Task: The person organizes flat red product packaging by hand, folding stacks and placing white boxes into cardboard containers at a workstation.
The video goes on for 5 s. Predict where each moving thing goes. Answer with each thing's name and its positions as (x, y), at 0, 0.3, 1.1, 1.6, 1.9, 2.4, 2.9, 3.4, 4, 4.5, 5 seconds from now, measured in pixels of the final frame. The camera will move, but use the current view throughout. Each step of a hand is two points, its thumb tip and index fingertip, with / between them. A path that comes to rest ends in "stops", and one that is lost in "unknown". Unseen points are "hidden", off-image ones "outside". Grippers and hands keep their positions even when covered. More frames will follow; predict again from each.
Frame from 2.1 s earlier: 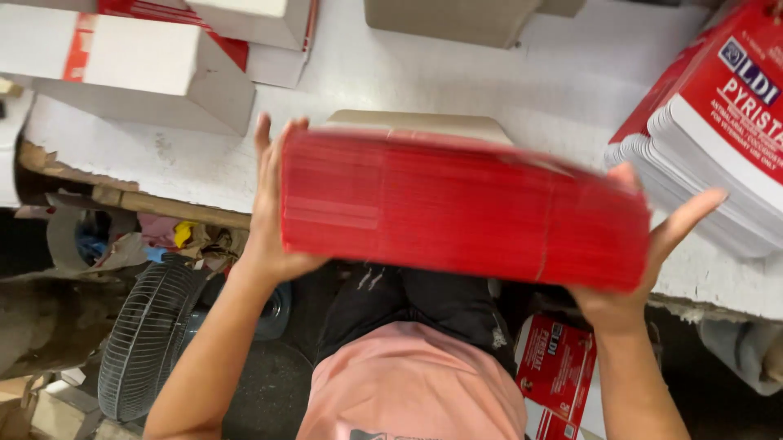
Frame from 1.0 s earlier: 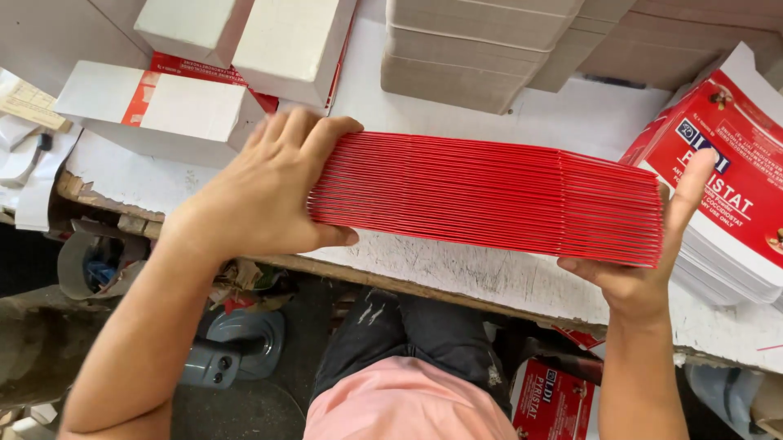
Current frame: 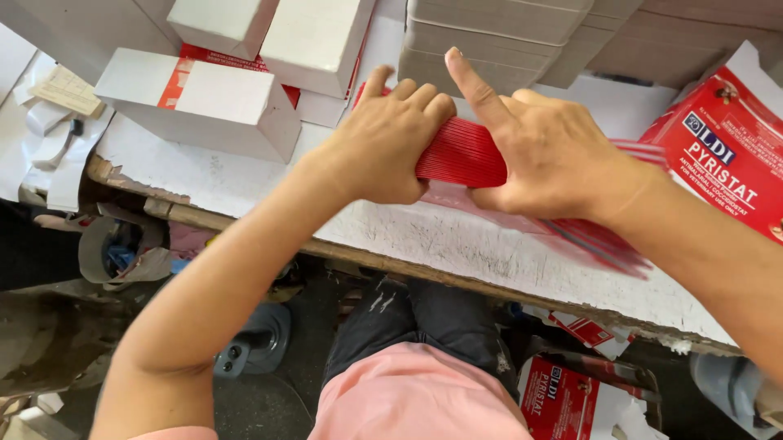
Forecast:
stack of flat red cartons: (489, 165) (544, 174) (506, 149) (482, 164) (472, 154) (494, 146) (500, 134) (495, 132) (484, 167) (489, 153) (486, 142)
left hand: (415, 175)/(438, 118) (496, 177)/(471, 125) (522, 179)/(512, 115) (414, 230)/(460, 84) (411, 194)/(410, 84) (432, 172)/(425, 51) (444, 134)/(432, 57) (439, 133)/(425, 50) (427, 190)/(414, 113) (428, 176)/(440, 115) (429, 177)/(432, 164)
right hand: (481, 199)/(463, 51) (525, 150)/(588, 16) (579, 199)/(700, 37) (539, 232)/(583, 82) (545, 225)/(580, 76) (555, 185)/(585, 38) (550, 152)/(582, 17) (542, 157)/(575, 33) (540, 223)/(576, 97) (549, 208)/(581, 75) (549, 205)/(588, 70)

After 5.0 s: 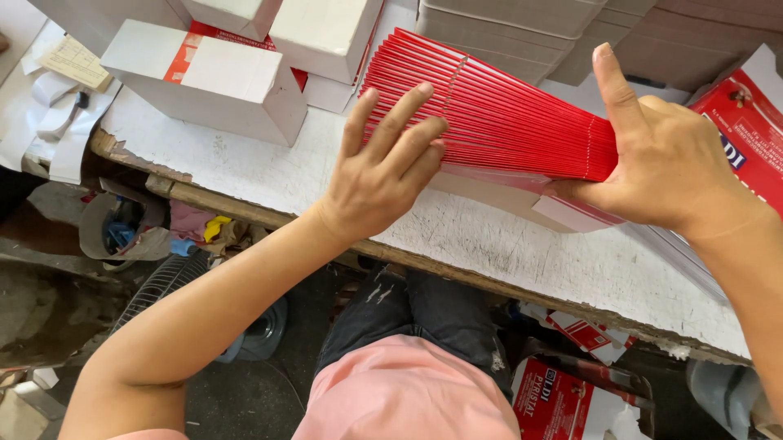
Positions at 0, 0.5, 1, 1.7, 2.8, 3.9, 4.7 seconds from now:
stack of flat red cartons: (495, 125) (502, 131) (503, 129) (491, 134) (478, 258) (484, 175) (495, 163)
left hand: (436, 159)/(439, 145) (420, 165)/(465, 32) (436, 133)/(459, 78) (420, 194)/(413, 68) (387, 282)/(398, 253) (398, 209)/(410, 93) (435, 193)/(440, 103)
right hand: (557, 194)/(606, 52) (558, 196)/(615, 46) (555, 192)/(617, 41) (548, 212)/(600, 68) (498, 323)/(544, 289) (543, 248)/(587, 97) (491, 214)/(511, 60)

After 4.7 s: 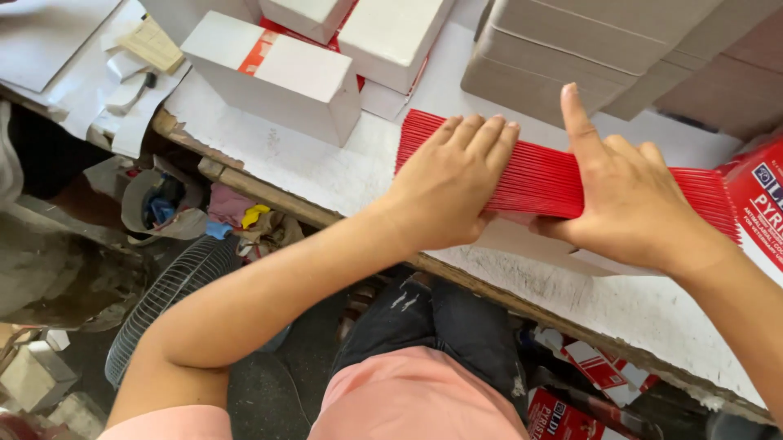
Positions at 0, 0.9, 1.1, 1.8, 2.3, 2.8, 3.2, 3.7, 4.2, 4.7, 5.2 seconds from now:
stack of flat red cartons: (551, 186) (553, 188) (552, 186) (554, 179) (522, 196) (557, 201) (546, 186) (547, 187) (500, 217) (500, 223) (503, 240)
left hand: (487, 207)/(506, 123) (473, 214)/(493, 134) (481, 198)/(492, 156) (536, 265)/(523, 206) (537, 203)/(481, 164) (505, 233)/(581, 156) (533, 234)/(571, 115) (540, 214)/(553, 131) (524, 202)/(506, 169) (480, 142)/(463, 152) (478, 186)/(470, 150)
right hand: (537, 235)/(579, 90) (533, 239)/(572, 96) (537, 235)/(575, 91) (531, 231)/(599, 94) (551, 233)/(611, 169) (592, 289)/(710, 140) (604, 246)/(715, 119) (614, 224)/(721, 82) (576, 163)/(583, 149) (566, 171)/(582, 149) (557, 221)/(581, 186)

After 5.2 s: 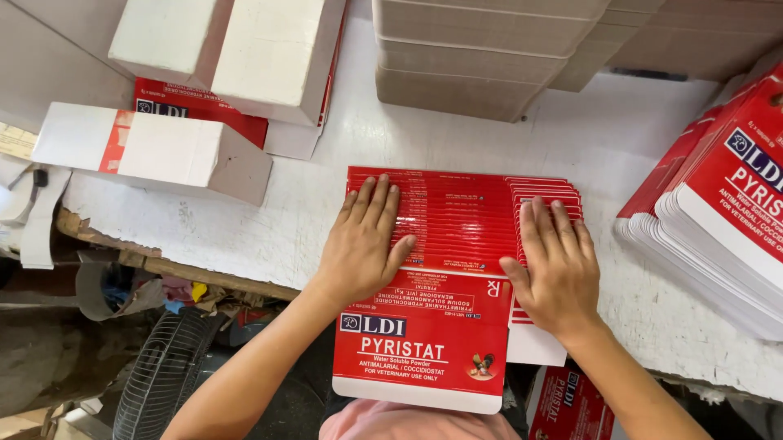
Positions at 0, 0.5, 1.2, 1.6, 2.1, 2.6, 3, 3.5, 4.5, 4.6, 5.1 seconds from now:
long white box: (279, 55) (279, 55) (279, 55) (279, 55) (279, 55) (279, 55) (289, 20) outside (47, 188) (50, 191) outside
left hand: (407, 232)/(391, 188) (383, 268)/(328, 200) (375, 266)/(340, 213) (409, 257)/(384, 208) (413, 258)/(384, 208) (344, 67)/(279, 9) (335, 37)/outside outside (157, 215)/(31, 236) (167, 215)/(45, 234) (207, 217)/(95, 199)
right hand: (503, 256)/(526, 206) (536, 278)/(626, 219) (529, 277)/(618, 221) (535, 280)/(634, 226) (419, 149)/(422, 105) (423, 155)/(428, 116) stops

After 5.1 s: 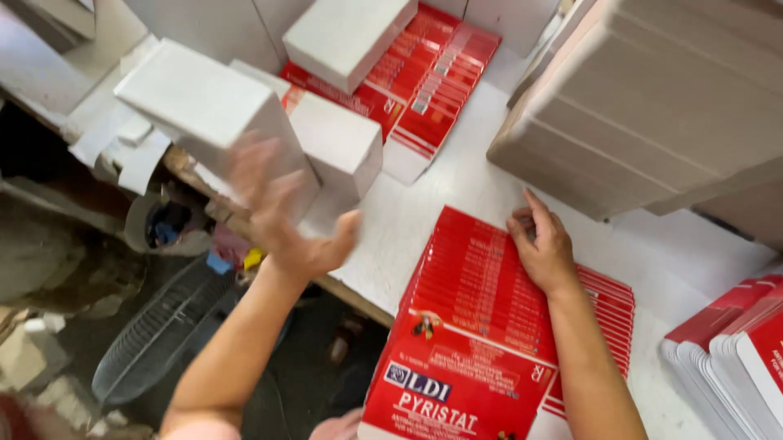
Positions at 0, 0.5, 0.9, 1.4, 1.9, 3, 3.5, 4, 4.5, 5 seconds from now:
short white box: (349, 34) (349, 34) (352, 23) (351, 21) (433, 16) (153, 87) (165, 55) (176, 27) hidden hidden
left hand: (352, 214)/(300, 171) (368, 163)/(376, 118) (416, 48)/(376, 1) (384, 49)/outside outside (189, 123)/(61, 32) unknown

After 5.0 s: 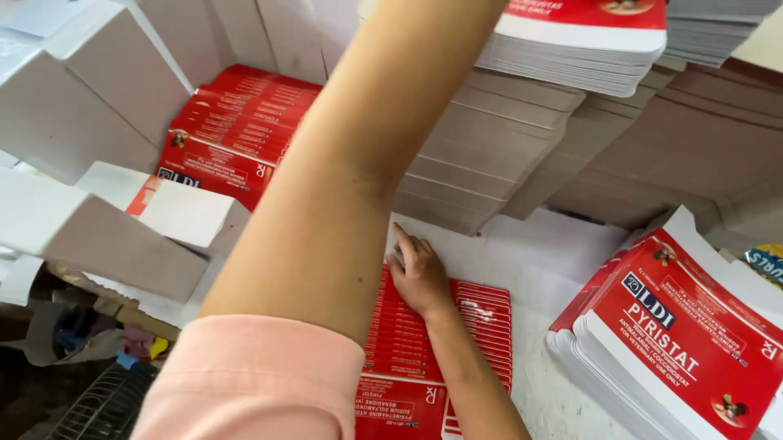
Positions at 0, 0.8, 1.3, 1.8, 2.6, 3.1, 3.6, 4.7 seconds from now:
stack of flat red cartons: (422, 361) (422, 361) (413, 369) (434, 361) (449, 340) (466, 277) (449, 297) (457, 248)
left hand: (469, 64)/outside (313, 360)/(276, 313) (324, 369)/(297, 325) (322, 373)/(295, 328) (335, 372)/(312, 332) outside/(364, 399) (477, 401)/(418, 299) (279, 295)/(284, 259)
right hand: (389, 256)/(395, 225) (387, 258)/(393, 227) (516, 282)/(535, 238) (519, 390)/(564, 345) (504, 350)/(552, 278) (491, 341)/(468, 251) (469, 355)/(479, 208) (509, 407)/(553, 353)

